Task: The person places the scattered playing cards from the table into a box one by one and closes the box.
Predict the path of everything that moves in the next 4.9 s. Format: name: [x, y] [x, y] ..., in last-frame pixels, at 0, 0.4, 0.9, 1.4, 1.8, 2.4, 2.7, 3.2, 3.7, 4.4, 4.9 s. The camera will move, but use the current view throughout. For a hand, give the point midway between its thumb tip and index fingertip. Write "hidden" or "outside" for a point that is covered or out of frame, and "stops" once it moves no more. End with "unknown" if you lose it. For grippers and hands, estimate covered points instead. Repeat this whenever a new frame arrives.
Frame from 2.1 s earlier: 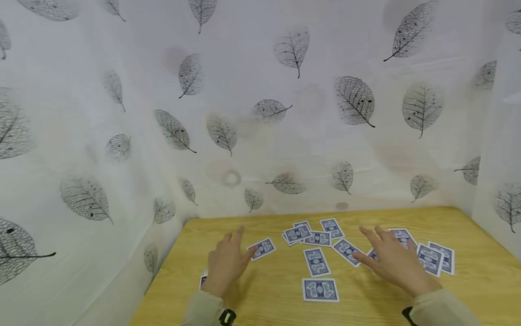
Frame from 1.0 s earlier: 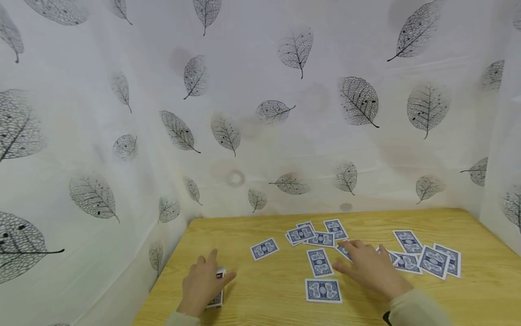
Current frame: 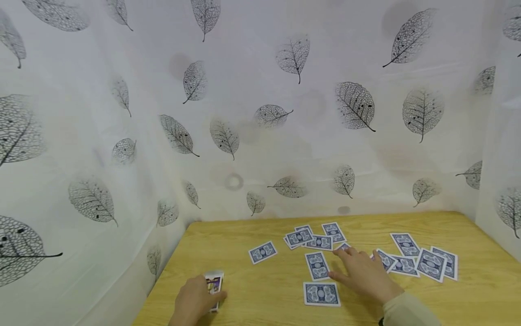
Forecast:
purple playing card box: [213, 289] [212, 285] [213, 277] [216, 273] [222, 270] stops
left hand: [218, 296] [212, 290] [218, 280] [226, 278] [233, 274] [240, 273] [241, 274] [242, 276] stops
right hand: [331, 262] [328, 264] [320, 263] [312, 262] [320, 258] [336, 253] [322, 262] [310, 263] [310, 263] [309, 266] [313, 246]

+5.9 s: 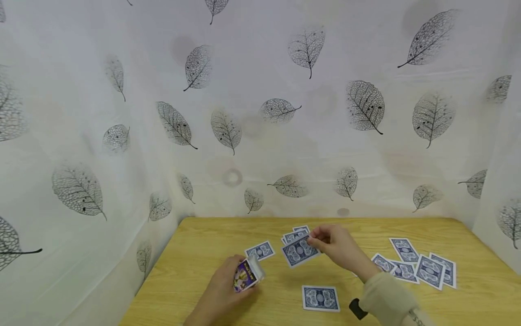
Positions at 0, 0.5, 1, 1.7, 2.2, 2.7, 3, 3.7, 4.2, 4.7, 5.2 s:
blue-backed playing card: [301, 251] [282, 259] [276, 266] [269, 269] [269, 269] [265, 270] [262, 270] hidden hidden hidden hidden
blue-backed playing card: [321, 298] [321, 298] [321, 298] [321, 298] [321, 298] [321, 298] [321, 298] [321, 298] [316, 299] [318, 292] [323, 284]
right hand: [308, 244] [292, 251] [284, 258] [273, 261] [272, 260] [265, 263] [262, 265] [271, 262] [303, 295] [309, 299] [315, 283]

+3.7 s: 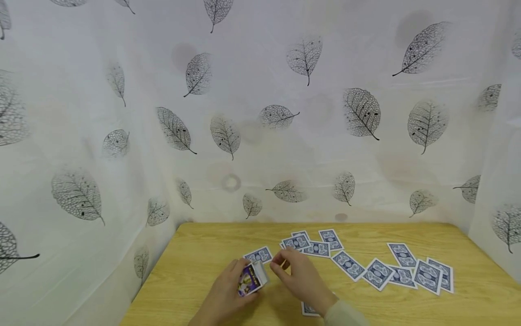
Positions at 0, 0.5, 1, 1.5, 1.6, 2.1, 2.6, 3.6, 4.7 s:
blue-backed playing card: [310, 308] [315, 302] [317, 295] [323, 287] [323, 285] [323, 286] [324, 289] [306, 261] [276, 267]
right hand: [270, 267] [302, 300] [308, 304] [314, 288] [316, 283] [318, 286] [321, 289] [316, 257] [288, 262]

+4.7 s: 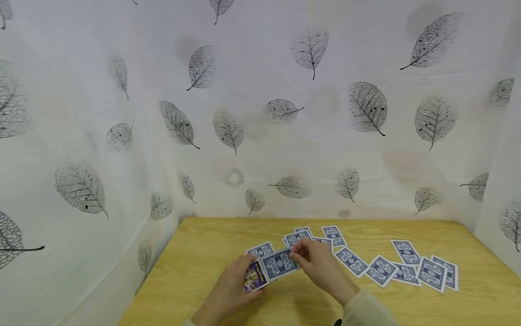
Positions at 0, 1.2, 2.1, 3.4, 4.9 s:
purple playing card box: [254, 276] [253, 275] [254, 276] [252, 275] [245, 268]
blue-backed playing card: [280, 264] [280, 264] [277, 266] [263, 269] hidden
left hand: [262, 277] [261, 276] [261, 276] [258, 275] [250, 270]
right hand: [291, 258] [291, 259] [286, 260] [262, 266] [267, 258]

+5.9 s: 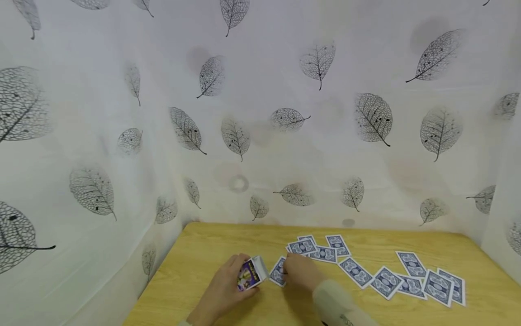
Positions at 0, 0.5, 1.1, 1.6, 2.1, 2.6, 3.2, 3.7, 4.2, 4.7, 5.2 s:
blue-backed playing card: [281, 271] [299, 281] [300, 281] [301, 284] [303, 285] [307, 276] [289, 265] [278, 265] [275, 268] [269, 271] [265, 274]
right hand: [287, 279] [302, 285] [299, 279] [299, 282] [303, 279] [312, 268] [299, 258] [288, 259] [285, 262] [273, 267] [266, 273]

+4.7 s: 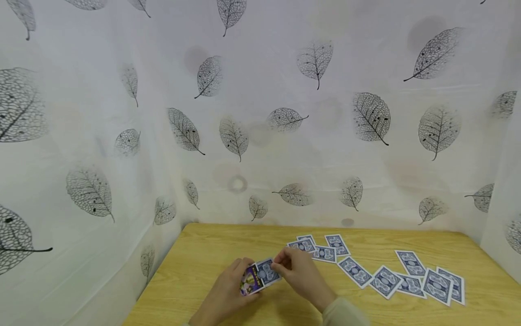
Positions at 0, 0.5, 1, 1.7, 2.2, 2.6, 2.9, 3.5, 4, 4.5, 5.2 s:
blue-backed playing card: [301, 245] [301, 245] [301, 245] [301, 245] [301, 245] [301, 245] [301, 245] [301, 247] [307, 255] [308, 262] [317, 261]
right hand: [272, 268] [265, 273] [264, 272] [260, 278] [267, 271] [291, 256] [299, 252] [298, 253] [305, 262] [309, 265] [322, 252]

